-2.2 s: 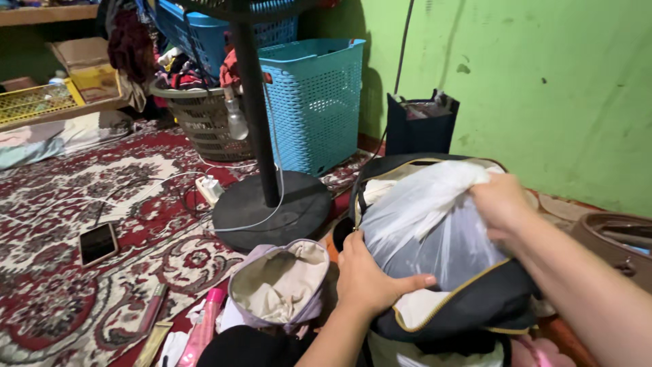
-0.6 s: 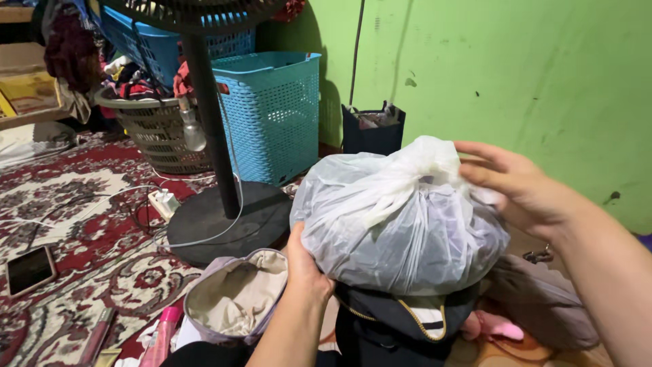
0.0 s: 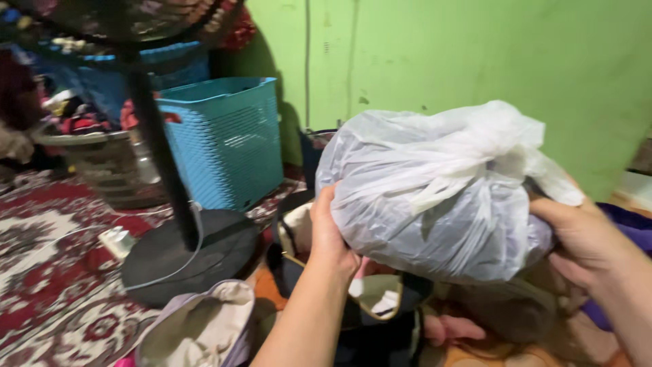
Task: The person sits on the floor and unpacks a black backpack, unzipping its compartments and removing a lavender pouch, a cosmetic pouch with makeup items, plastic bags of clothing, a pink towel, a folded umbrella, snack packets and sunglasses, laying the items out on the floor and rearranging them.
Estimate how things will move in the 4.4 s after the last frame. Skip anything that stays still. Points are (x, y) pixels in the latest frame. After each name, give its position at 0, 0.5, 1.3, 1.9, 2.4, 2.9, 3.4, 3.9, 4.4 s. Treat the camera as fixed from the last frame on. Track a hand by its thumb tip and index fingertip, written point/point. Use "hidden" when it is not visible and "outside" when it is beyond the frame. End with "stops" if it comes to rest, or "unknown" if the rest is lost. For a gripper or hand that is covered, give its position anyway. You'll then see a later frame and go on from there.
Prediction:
black backpack with gold zippers: (351, 296) (351, 296) (351, 296) (351, 296) (351, 296) (351, 296) (351, 296) (351, 296) (322, 287)
white plastic bag of clothing: (438, 194) outside outside outside outside outside outside stops
left hand: (338, 183)/(363, 177) (560, 195)/(590, 198) outside outside outside outside (552, 240)/(548, 248) (341, 215)/(334, 214) (340, 335)/(317, 340)
right hand: (520, 201)/(511, 164) outside outside outside outside outside outside (397, 222)/(401, 201) (349, 312)/(347, 292)

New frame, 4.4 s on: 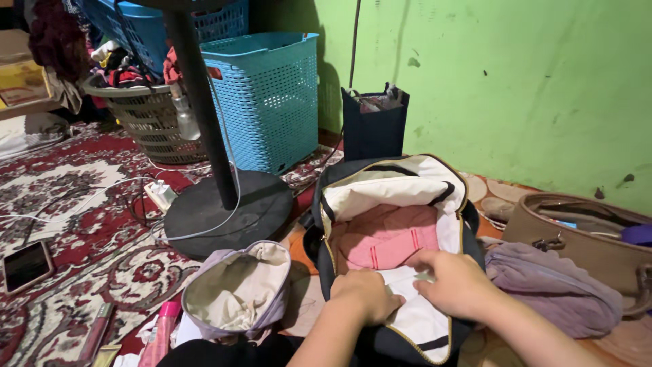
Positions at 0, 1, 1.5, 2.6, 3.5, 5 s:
pink towel: (387, 240) (384, 243) (377, 238) (473, 244) outside hidden
left hand: (405, 305)/(377, 307) (395, 307)/(388, 306) (375, 219)/(390, 222) (374, 182)/(357, 222) outside (428, 298)/(399, 294)
right hand: (416, 284)/(411, 262) (397, 253)/(397, 246) (381, 249)/(383, 242) (518, 212)/(489, 208) outside (510, 241)/(508, 217)

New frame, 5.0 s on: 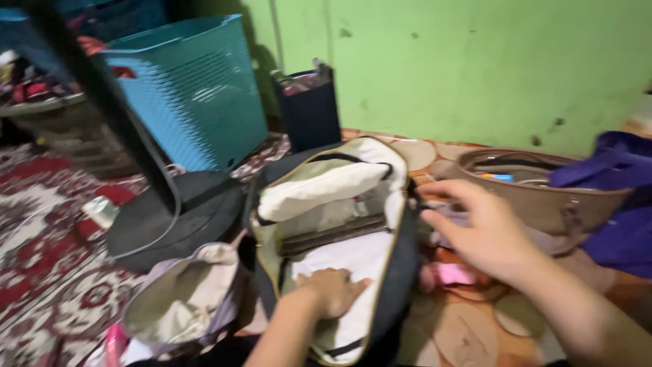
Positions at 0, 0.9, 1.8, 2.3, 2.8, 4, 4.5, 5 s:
black backpack with gold zippers: (334, 245) (352, 244) stops
clear flat pouch with yellow trim: (332, 234) (332, 234) (344, 230) (344, 229) (326, 254) (198, 290) (252, 302) (206, 266)
left hand: (368, 281)/(346, 280) (346, 270)/(337, 266) (337, 253)/(325, 242) (344, 236)/(336, 230) (338, 237)/(346, 248) (225, 280)/(234, 281) (258, 287)/(268, 295) (225, 266)/(214, 262)
right hand: (428, 216)/(426, 192) (361, 195)/(340, 191) (370, 245)/(364, 224) (365, 225)/(366, 214) (362, 194)/(356, 200) (220, 316)/(216, 296) (224, 308)/(231, 279) (350, 239)/(344, 224)

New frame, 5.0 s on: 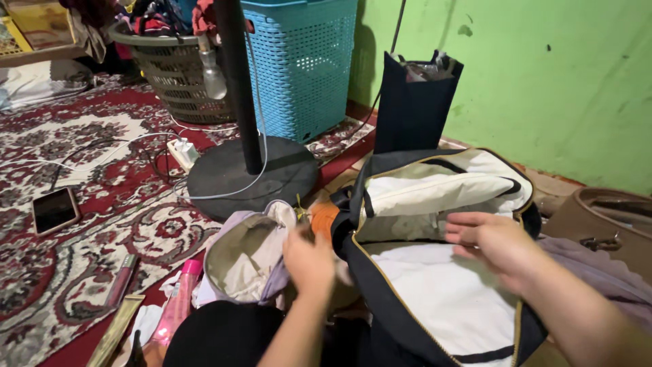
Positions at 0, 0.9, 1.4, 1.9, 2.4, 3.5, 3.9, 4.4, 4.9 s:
black backpack with gold zippers: (443, 250) (432, 232) (429, 235) (434, 242) (449, 250) (439, 220) stops
clear flat pouch with yellow trim: (305, 226) (330, 212) stops
small silver packet with white label: hidden (445, 227) (453, 228) (461, 229) (470, 230) (351, 261) (303, 281) (265, 262) (194, 279)
crumpled tissue and red-white wrapper: hidden (426, 219) (425, 231) (430, 227) (453, 201) (338, 213) (314, 234) (323, 265) hidden
left hand: (318, 231)/(306, 224) (387, 207)/(403, 160) (389, 198)/(403, 162) (406, 221)/(394, 221) (445, 246)/(431, 244) (345, 231)/(351, 224) (298, 267)/(314, 255) (266, 255)/(254, 244) (183, 277)/(191, 260)
right hand: (460, 235)/(448, 218) (448, 214)/(427, 198) (431, 249)/(413, 227) (438, 235)/(429, 227) (449, 209)/(446, 213) (347, 218)/(330, 226) (321, 237)/(316, 242) (317, 268)/(317, 268) (209, 263)/(210, 261)

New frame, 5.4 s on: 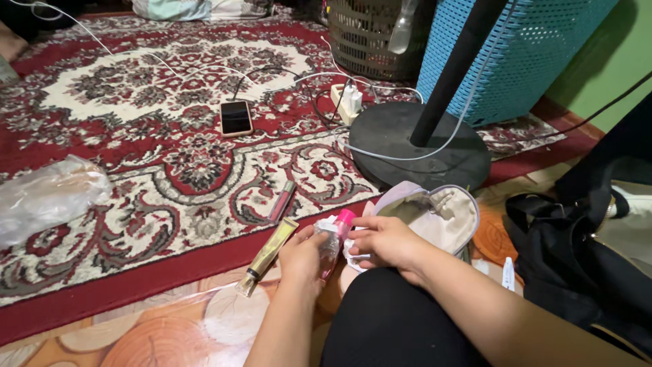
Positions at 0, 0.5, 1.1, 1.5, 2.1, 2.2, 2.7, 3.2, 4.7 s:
black backpack with gold zippers: (591, 265) (591, 265) (591, 265) (639, 272) outside (651, 242) outside outside outside
small silver packet with white label: (327, 241) (297, 240) (311, 236) stops
left hand: (323, 234)/(317, 227) (292, 238)/(282, 223) (509, 201)/(508, 175) outside outside outside outside (608, 279)/(556, 285) outside
right hand: (357, 245)/(351, 225) (363, 254)/(357, 231) (598, 236)/(575, 211) outside outside outside outside outside unknown

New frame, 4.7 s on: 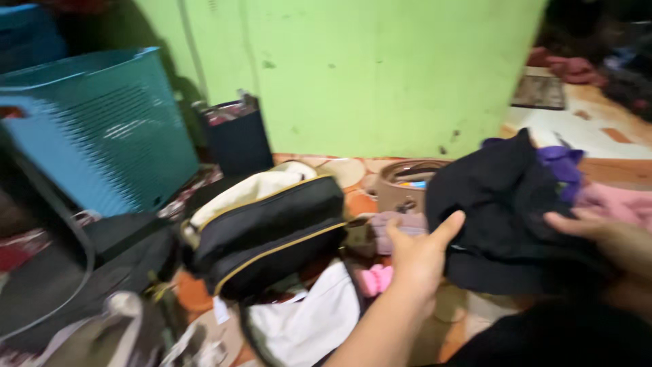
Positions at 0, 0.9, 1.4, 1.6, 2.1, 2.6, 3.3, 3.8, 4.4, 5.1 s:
black backpack with gold zippers: (270, 250) (270, 250) (278, 263) (277, 264) (273, 275) (270, 273) (272, 258) (264, 256) (268, 259) (282, 260)
black folded cloth: (509, 219) outside hidden hidden hidden hidden hidden hidden hidden hidden
brown and white snack packets: (254, 306) (254, 306) (254, 306) (254, 306) (254, 306) (270, 307) (294, 309) (258, 288) outside outside
left hand: (457, 219)/(407, 214) (438, 259)/(427, 250) (294, 333)/(253, 333) (299, 353)/(274, 336) (288, 359)/(259, 346) (262, 338)/(224, 328) (235, 271)/(227, 233) (229, 262)/(280, 283) outside (277, 365)/(280, 336)
right hand: (553, 203)/(550, 203) (576, 240)/(599, 212) (305, 260)/(283, 250) (287, 243)/(261, 218) (288, 258)/(276, 249) (286, 320)/(280, 305) (335, 290)/(331, 285) (310, 280)/(302, 250) (315, 241)/(268, 211) (300, 281)/(303, 270)

